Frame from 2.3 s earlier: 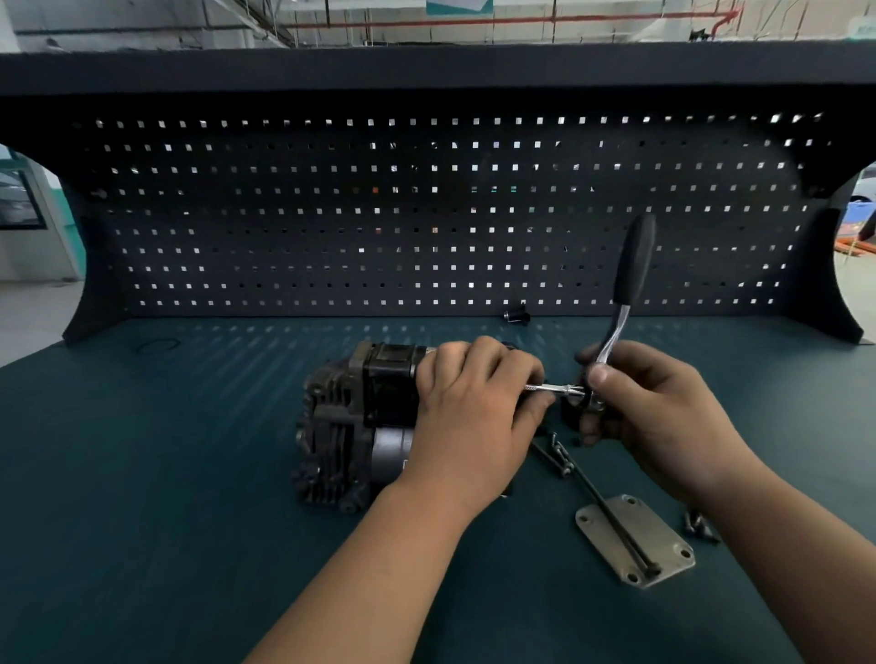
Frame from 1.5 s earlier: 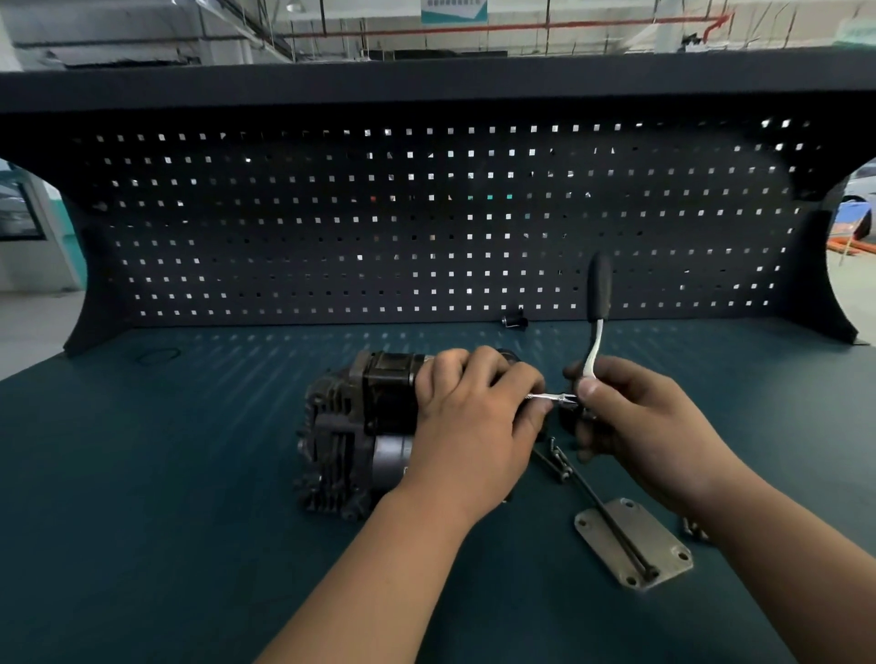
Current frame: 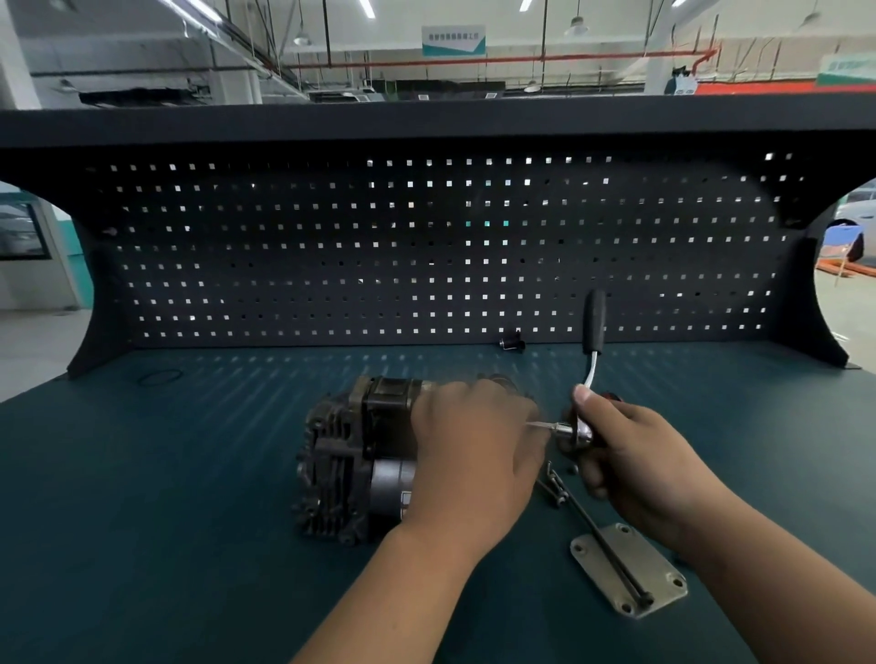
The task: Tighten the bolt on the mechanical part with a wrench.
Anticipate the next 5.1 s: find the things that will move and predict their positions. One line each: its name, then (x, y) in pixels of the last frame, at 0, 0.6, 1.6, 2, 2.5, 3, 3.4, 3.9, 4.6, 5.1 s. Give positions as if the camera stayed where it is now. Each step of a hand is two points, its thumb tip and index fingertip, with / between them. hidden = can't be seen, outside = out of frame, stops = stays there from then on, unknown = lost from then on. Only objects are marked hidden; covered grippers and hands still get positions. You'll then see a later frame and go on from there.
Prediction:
compressor assembly with silver cylinder: (391, 459) (395, 458) (395, 458) (393, 457) (395, 458) (394, 459) (394, 459) (394, 458) (410, 455) (412, 456)
ratchet wrench with black handle and extension: (590, 375) (617, 404) (600, 371) (599, 370) (603, 366) (615, 452) (592, 364) (615, 434) (580, 376) (613, 413)
left hand: (542, 426)/(530, 414) (540, 426)/(533, 416) (536, 429)/(528, 412) (538, 424)/(528, 412) (539, 422)/(532, 407) (541, 414)/(538, 411) (541, 419)/(535, 408) (525, 408)/(530, 397) (425, 438)/(354, 345) (417, 427)/(374, 364)
right hand: (566, 390)/(563, 428) (564, 435)/(565, 417) (558, 387)/(559, 424) (558, 392)/(546, 400) (562, 392)/(558, 416) (560, 461)/(562, 417) (563, 384)/(555, 423) (564, 437)/(557, 395) (557, 378)/(561, 428) (565, 426)/(551, 384)

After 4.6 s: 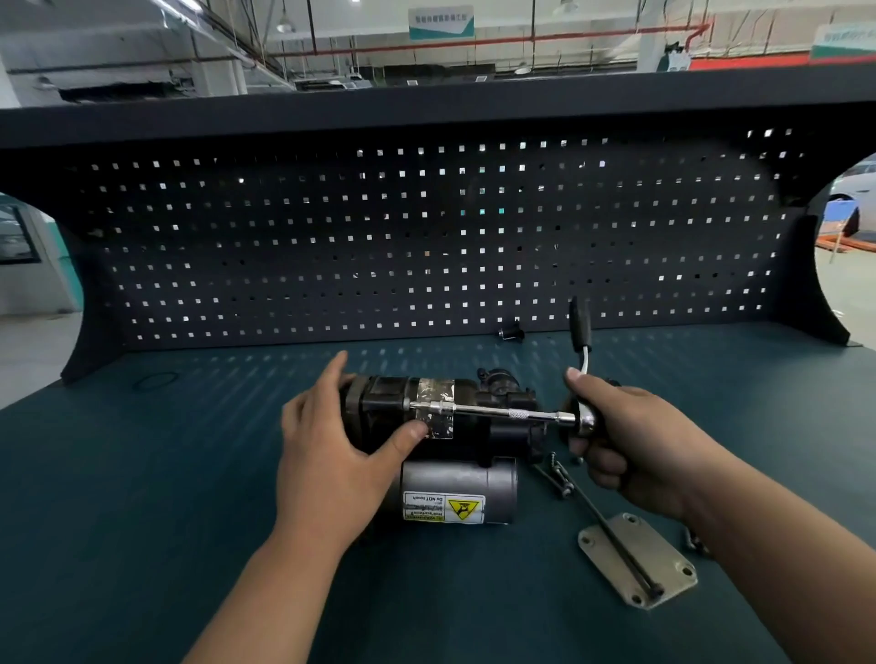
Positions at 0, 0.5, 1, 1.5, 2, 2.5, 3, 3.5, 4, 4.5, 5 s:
ratchet wrench with black handle and extension: (584, 367) (620, 404) (588, 347) (620, 387) (584, 341) (616, 431) (625, 406) (611, 422) (610, 425) (630, 391) (626, 454)
left hand: (428, 436)/(351, 344) (419, 425)/(373, 363) (412, 447)/(390, 386) (405, 456)/(394, 383) (404, 455)/(386, 381) (403, 464)/(391, 383) (406, 469)/(392, 381) (404, 466)/(393, 382) (405, 465)/(391, 390) (409, 461)/(391, 393) (406, 440)/(398, 381)
right hand: (560, 370)/(566, 421) (570, 419)/(555, 377) (566, 361)/(561, 412) (571, 409)/(554, 376) (555, 360)/(559, 422) (560, 411)/(544, 402) (551, 369)/(537, 355) (513, 361)/(496, 373) (504, 357)/(478, 379) (522, 357)/(547, 327) (537, 398)/(547, 402)

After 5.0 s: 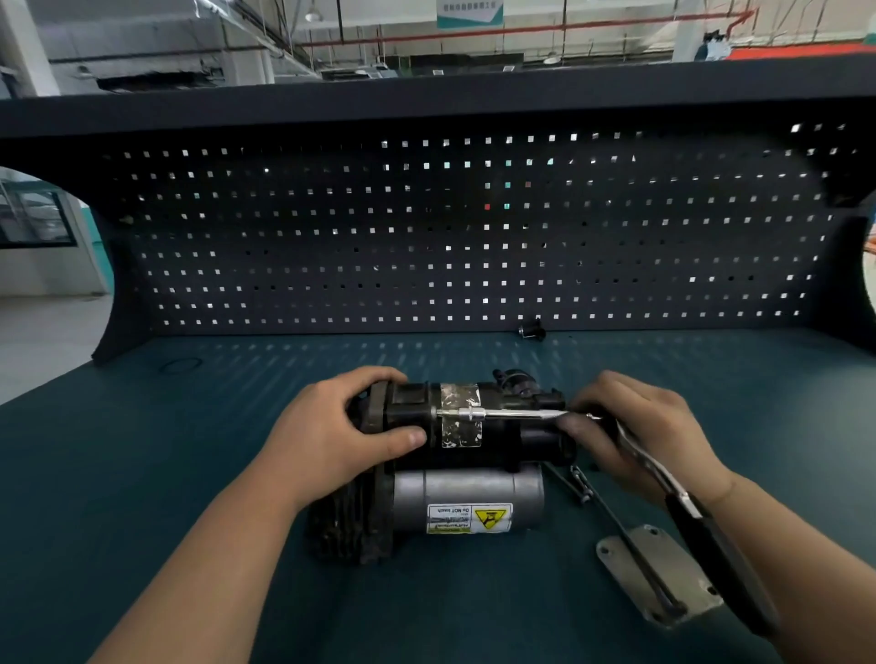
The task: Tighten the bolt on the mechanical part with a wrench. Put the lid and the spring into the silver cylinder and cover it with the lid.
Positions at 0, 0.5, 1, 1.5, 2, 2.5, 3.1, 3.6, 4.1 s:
compressor assembly with silver cylinder: (428, 463) (423, 466) (423, 467) (426, 465) (432, 467) (473, 485) (457, 483) (388, 439) (398, 427)
ratchet wrench with black handle and extension: (654, 468) (647, 368) (655, 462) (682, 400) (839, 447) (841, 495) (852, 515) stops
left hand: (422, 440)/(416, 378) (424, 445)/(409, 377) (401, 399)/(408, 370) (401, 412)/(408, 370) (384, 396)/(406, 367) (540, 488)/(527, 353) (495, 513)/(454, 342) (368, 390)/(320, 357) (371, 381)/(350, 350)
right hand: (559, 403)/(569, 407) (562, 382)/(592, 420) (574, 416)/(573, 430) (581, 386)/(609, 427) (787, 425)/(779, 468) (773, 446)/(787, 519) (479, 565)/(511, 408) (494, 348)/(492, 316) (625, 441)/(640, 418)

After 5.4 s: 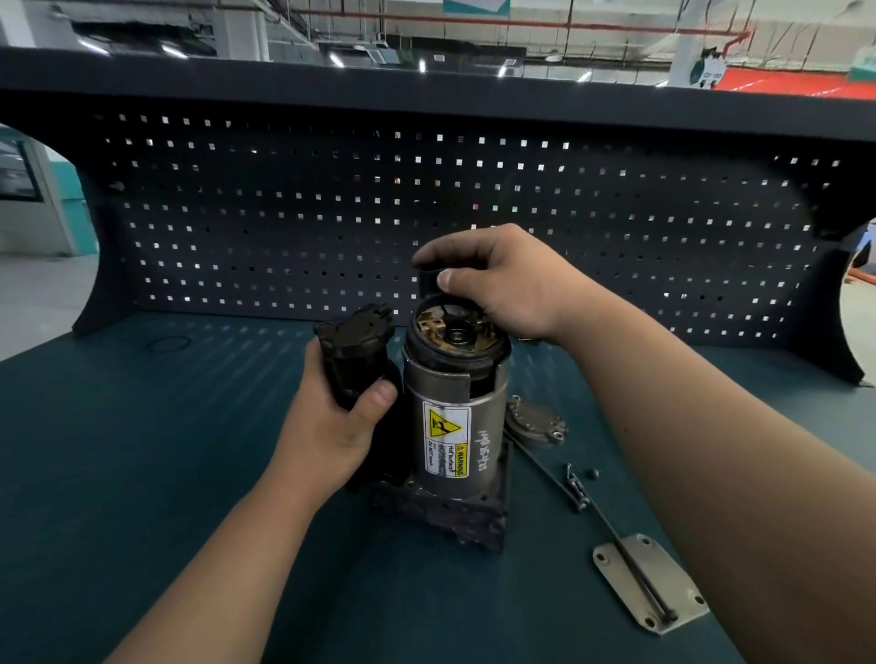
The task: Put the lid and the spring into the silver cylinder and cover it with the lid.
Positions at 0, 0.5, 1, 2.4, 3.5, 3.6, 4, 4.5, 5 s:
compressor assembly with silver cylinder: (427, 431) (429, 432) (425, 431) (417, 432) (436, 439) (438, 435) (447, 427) (458, 419) (447, 420)
black round brush holder with springs: (458, 333) (459, 335) (455, 346) (434, 341) (453, 358) (457, 353) (471, 350) (474, 346) (463, 351)
left hand: (396, 382)/(364, 331) (377, 364)/(369, 335) (389, 366)/(371, 338) (406, 366)/(370, 336) (388, 353)/(360, 336) (419, 351)/(348, 340) (433, 342)/(380, 344) (448, 334)/(404, 330) (434, 342)/(413, 339)
right hand: (435, 273)/(407, 261) (430, 284)/(404, 278) (431, 258)/(413, 266) (432, 399)/(426, 356) (475, 341)/(471, 363) (477, 341)/(470, 365) (485, 337)/(465, 359) (486, 343)/(480, 358) (478, 347)/(440, 357)

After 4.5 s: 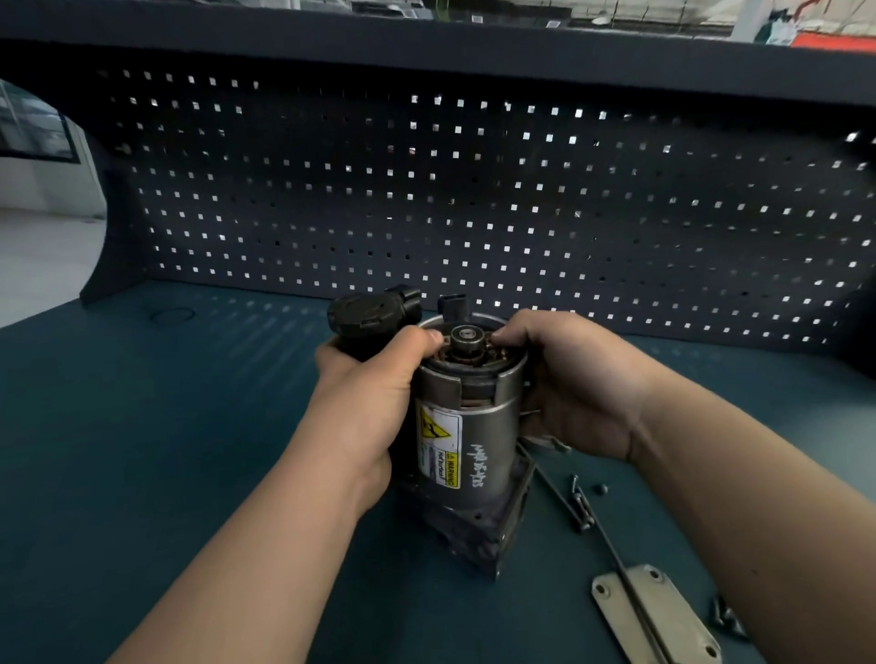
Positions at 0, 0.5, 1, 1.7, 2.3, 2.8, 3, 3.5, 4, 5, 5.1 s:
round gray metal lid: (545, 444) (545, 444) (545, 444) (545, 444) (545, 444) (558, 341) (568, 272) (469, 330) (460, 328) (484, 323) (484, 322)
left hand: (437, 334)/(395, 323) (421, 344)/(405, 333) (448, 339)/(418, 330) (448, 344)/(414, 333) (419, 309)/(381, 303) (410, 313)/(389, 299) (417, 314)/(404, 312) (389, 321)/(382, 297) (388, 311)/(389, 307) (404, 317)/(395, 297) (404, 316)/(394, 303)
right hand: (484, 346)/(474, 365) (473, 351)/(432, 357) (482, 348)/(450, 343) (490, 349)/(457, 354) (587, 374)/(583, 385) (531, 374)/(542, 376) (579, 263)/(549, 249) (441, 374)/(457, 278) (432, 387)/(454, 301) (501, 264)/(503, 286) (504, 264)/(505, 289)

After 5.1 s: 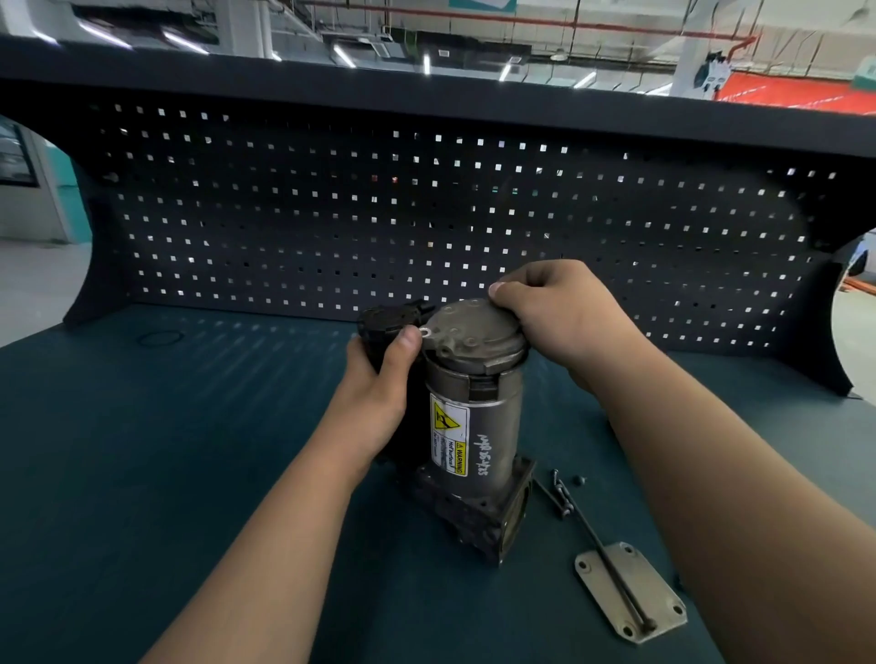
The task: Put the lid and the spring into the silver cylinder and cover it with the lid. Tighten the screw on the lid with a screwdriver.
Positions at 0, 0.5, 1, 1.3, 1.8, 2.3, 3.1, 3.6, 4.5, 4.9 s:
compressor assembly with silver cylinder: (452, 430) (450, 430) (453, 428) (453, 429) (453, 428) (465, 426) (460, 428) (467, 430) (492, 426) (436, 406)
round gray metal lid: (475, 329) (474, 336) (476, 336) (475, 337) (471, 340) (488, 339) (467, 355) (482, 355) (488, 326) (488, 326)
long dark bolt: (601, 550) (601, 550) (601, 550) (601, 550) (601, 550) (601, 550) (601, 550) (601, 550) (601, 550) (647, 528)
left hand: (409, 325)/(393, 316) (431, 317)/(408, 316) (451, 320)/(397, 319) (448, 326)/(402, 320) (449, 328)/(408, 323) (463, 324)/(418, 316) (449, 328)/(403, 315) (454, 326)/(406, 312) (542, 418)/(464, 356) (475, 424)/(420, 334)
right hand: (487, 281)/(490, 302) (488, 291)/(493, 311) (467, 317)/(453, 332) (475, 304)/(454, 328) (475, 313)/(457, 337) (493, 309)/(476, 328) (454, 291)/(460, 310) (465, 292)/(464, 314) (589, 496)/(635, 516) (641, 530)/(670, 535)

